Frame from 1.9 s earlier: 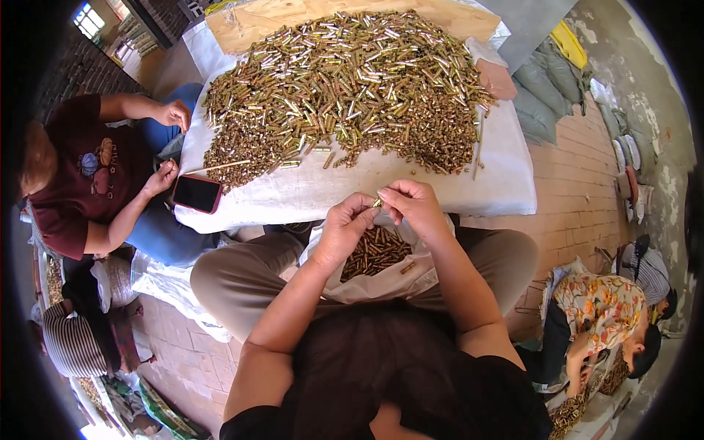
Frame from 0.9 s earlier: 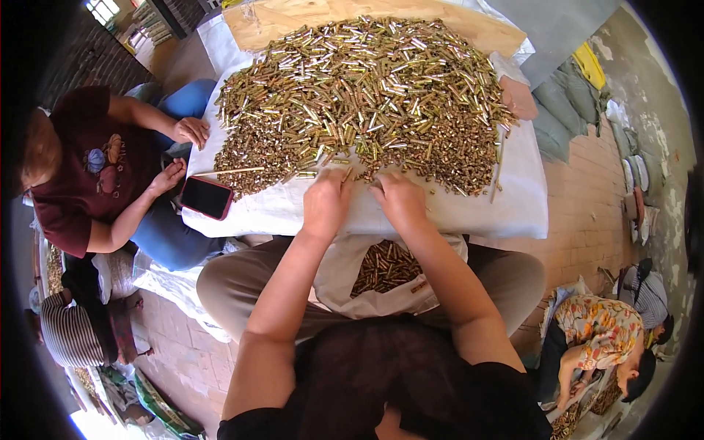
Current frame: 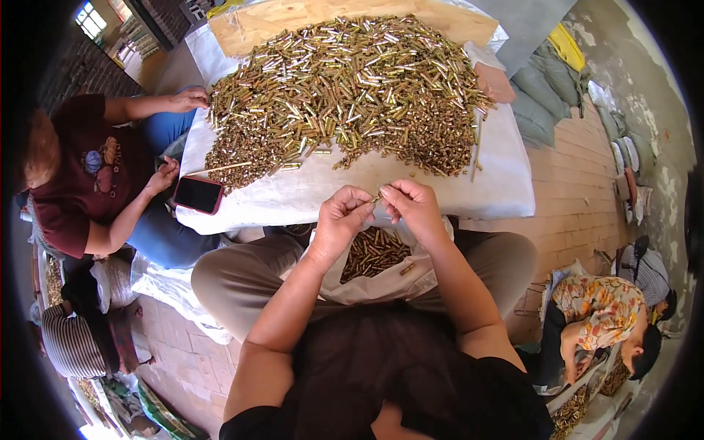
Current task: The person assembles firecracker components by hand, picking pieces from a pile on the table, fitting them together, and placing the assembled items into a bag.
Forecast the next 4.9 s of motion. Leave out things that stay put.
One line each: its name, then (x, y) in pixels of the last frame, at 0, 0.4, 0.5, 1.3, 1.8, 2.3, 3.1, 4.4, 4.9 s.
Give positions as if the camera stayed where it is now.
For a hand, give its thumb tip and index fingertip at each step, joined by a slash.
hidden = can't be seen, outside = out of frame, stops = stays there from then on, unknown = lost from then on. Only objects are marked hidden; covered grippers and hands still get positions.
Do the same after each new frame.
brass-colored metal tube: hidden hidden hidden hidden (361, 184) (377, 194) (364, 200) hidden hidden
small brass cap: hidden hidden hidden hidden (371, 182) (383, 192) hidden hidden hidden
left hand: (371, 205)/(370, 202) (370, 206)/(371, 205) (369, 205)/(369, 206) (324, 160)/(323, 151) (355, 188)/(353, 182) (373, 199)/(372, 195) (359, 199)/(360, 198) (374, 204)/(375, 200) (372, 204)/(374, 204)
right hand: (385, 190)/(381, 195) (382, 195)/(387, 199) (378, 196)/(385, 199) (345, 174)/(356, 170) (376, 184)/(372, 181) (389, 187)/(384, 193) (371, 194)/(376, 199) (388, 188)/(387, 200) (383, 190)/(391, 203)

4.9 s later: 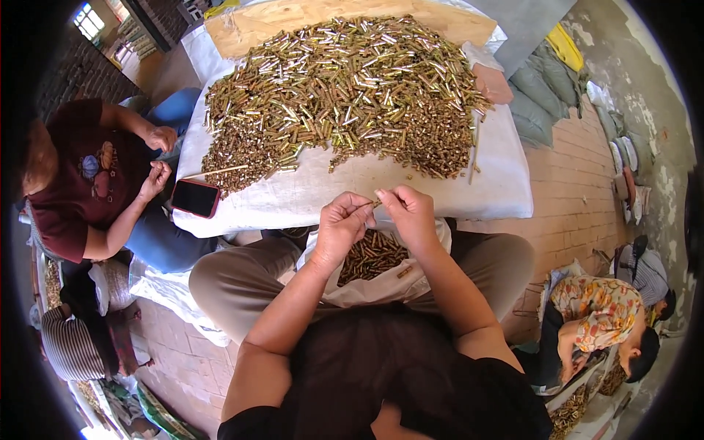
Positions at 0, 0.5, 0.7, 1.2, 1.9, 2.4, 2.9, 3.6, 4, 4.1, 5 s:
brass-colored metal tube: hidden hidden hidden hidden (336, 175) (366, 197) (374, 205) (362, 205) hidden hidden hidden
small brass cap: hidden hidden hidden hidden (374, 169) (377, 193) (380, 202) hidden hidden hidden hidden
left hand: (370, 207)/(371, 207) (368, 208)/(369, 210) (360, 206)/(361, 209) (330, 153)/(334, 143) (336, 178)/(338, 172) (362, 203)/(365, 194) (368, 209)/(369, 206) (361, 208)/(363, 210) (350, 157)/(344, 153) (351, 155)/(344, 151) (377, 209)/(376, 206)
right hand: (381, 193)/(388, 206) (373, 199)/(386, 211) (369, 198)/(379, 205) (359, 172)/(360, 163) (375, 172)/(381, 170) (383, 189)/(380, 194) (383, 194)/(384, 202) (368, 200)/(376, 207) (373, 177)/(380, 176) (372, 181)/(378, 178) (389, 192)/(390, 201)

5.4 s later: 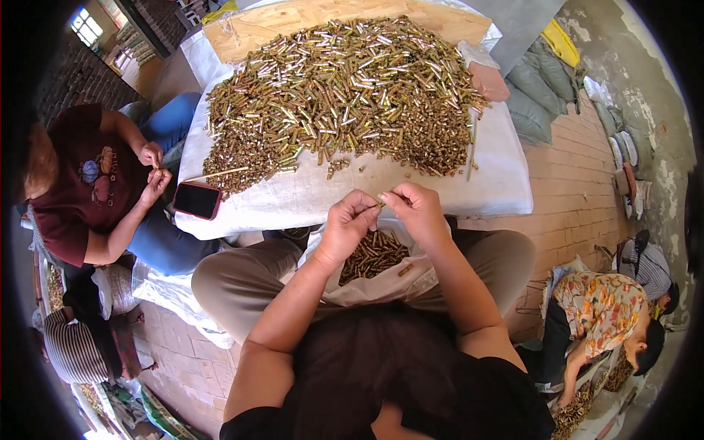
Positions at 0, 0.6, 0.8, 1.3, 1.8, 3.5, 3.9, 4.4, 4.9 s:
left hand: (377, 212)/(374, 212) (375, 208)/(375, 211) (369, 206)/(369, 209) (351, 201)/(345, 207) (329, 173)/(319, 171) (373, 211)/(375, 210) (371, 208)/(374, 209) (368, 207)/(370, 208) (336, 177)/(336, 164)
right hand: (385, 196)/(391, 201) (382, 198)/(389, 203) (373, 198)/(380, 202) (364, 188)/(370, 186) (371, 175)/(373, 172) (382, 197)/(387, 204) (378, 197)/(383, 202) (374, 201)/(380, 206) (388, 148)/(395, 140)

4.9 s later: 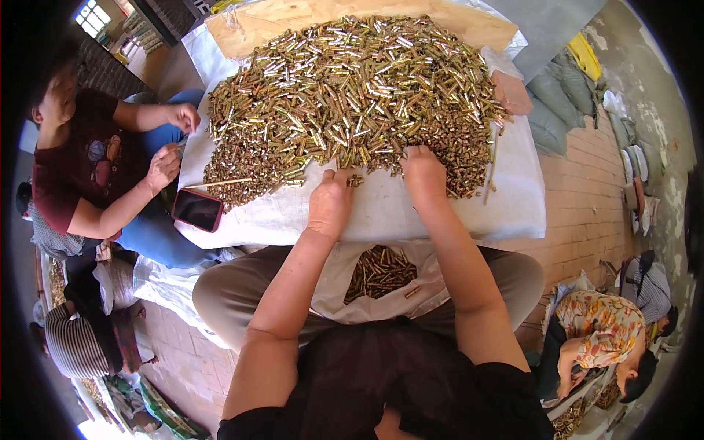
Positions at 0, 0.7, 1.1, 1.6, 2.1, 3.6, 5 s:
brass-colored metal tube: hidden (392, 212) (395, 226) (392, 229) (394, 227) (393, 235) (382, 235)
left hand: (345, 190)/(346, 176) (366, 204)/(366, 211) (377, 223)/(385, 220) (377, 228)/(380, 228) (377, 227)/(384, 226) (382, 235)/(386, 232) (375, 240)/(376, 240)
right hand: (402, 161)/(410, 153) (398, 205)/(398, 211) (405, 221)/(405, 231) (402, 222)/(402, 233) (405, 220)/(405, 232) (404, 222)/(406, 240) (387, 227)/(392, 231)

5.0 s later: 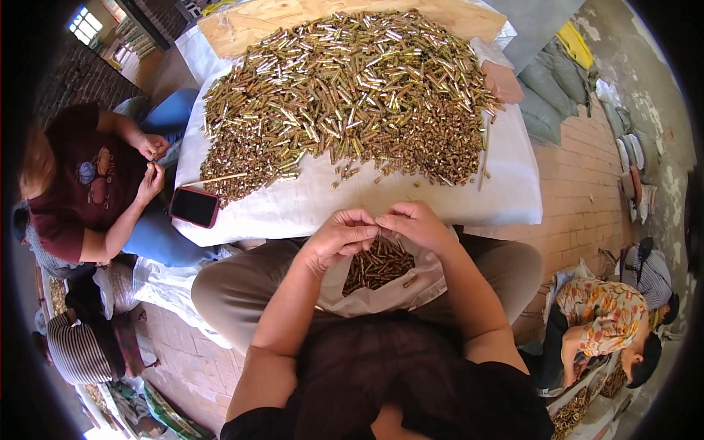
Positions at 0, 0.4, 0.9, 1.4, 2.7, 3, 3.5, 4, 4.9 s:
brass-colored metal tube: hidden hidden (382, 172) (385, 216) (381, 223) hidden hidden hidden hidden
brass-colored metal tube: hidden hidden hidden hidden hidden hidden hidden (348, 185) (383, 218)
left hand: (371, 230)/(372, 230) (373, 184)/(372, 176) (365, 195)/(362, 194) (370, 219)/(375, 214) (369, 223)/(372, 221) (368, 226)/(370, 226) (334, 157)/(326, 157) (352, 187)/(350, 185) (381, 225)/(380, 222)
right hand: (382, 216)/(387, 220) (397, 163)/(396, 160) (385, 169)/(385, 163) (400, 210)/(394, 212) (392, 215)/(390, 223) (391, 192)/(394, 185) (390, 179)/(400, 173) (395, 181)/(401, 176) (394, 206)/(393, 216)

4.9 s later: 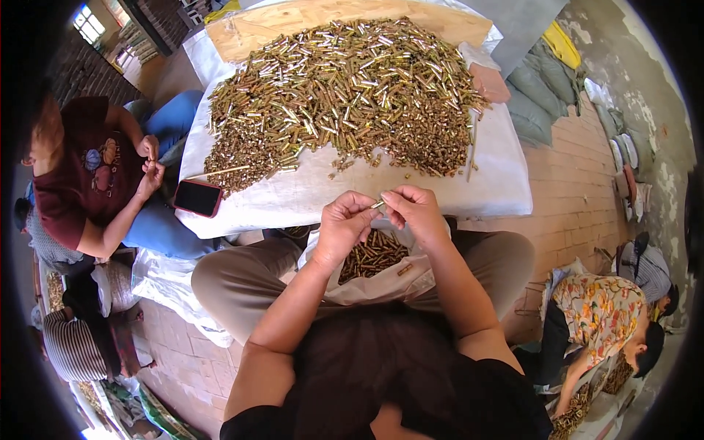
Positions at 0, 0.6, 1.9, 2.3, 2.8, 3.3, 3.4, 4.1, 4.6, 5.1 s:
brass-colored metal tube: hidden hidden (345, 145) (367, 179) (380, 194) (380, 198) (380, 199) hidden hidden hidden
small brass cap: hidden hidden hidden (375, 179) (386, 191) hidden hidden hidden hidden hidden
left hand: (374, 211)/(374, 207) (371, 214)/(372, 213) (346, 145)/(339, 148) (365, 180)/(365, 176) (379, 199)/(378, 196) (380, 203)/(379, 204) (380, 203)/(379, 204) (366, 200)/(367, 202) (356, 198)/(357, 198) (358, 203)/(358, 202)
right hand: (387, 193)/(386, 202) (380, 200)/(389, 213) (379, 173)/(387, 167) (382, 177)/(382, 180) (391, 181)/(390, 192) (385, 187)/(394, 199) (384, 190)/(396, 200) (370, 191)/(381, 199) (367, 198)/(372, 201) (382, 179)/(382, 173)

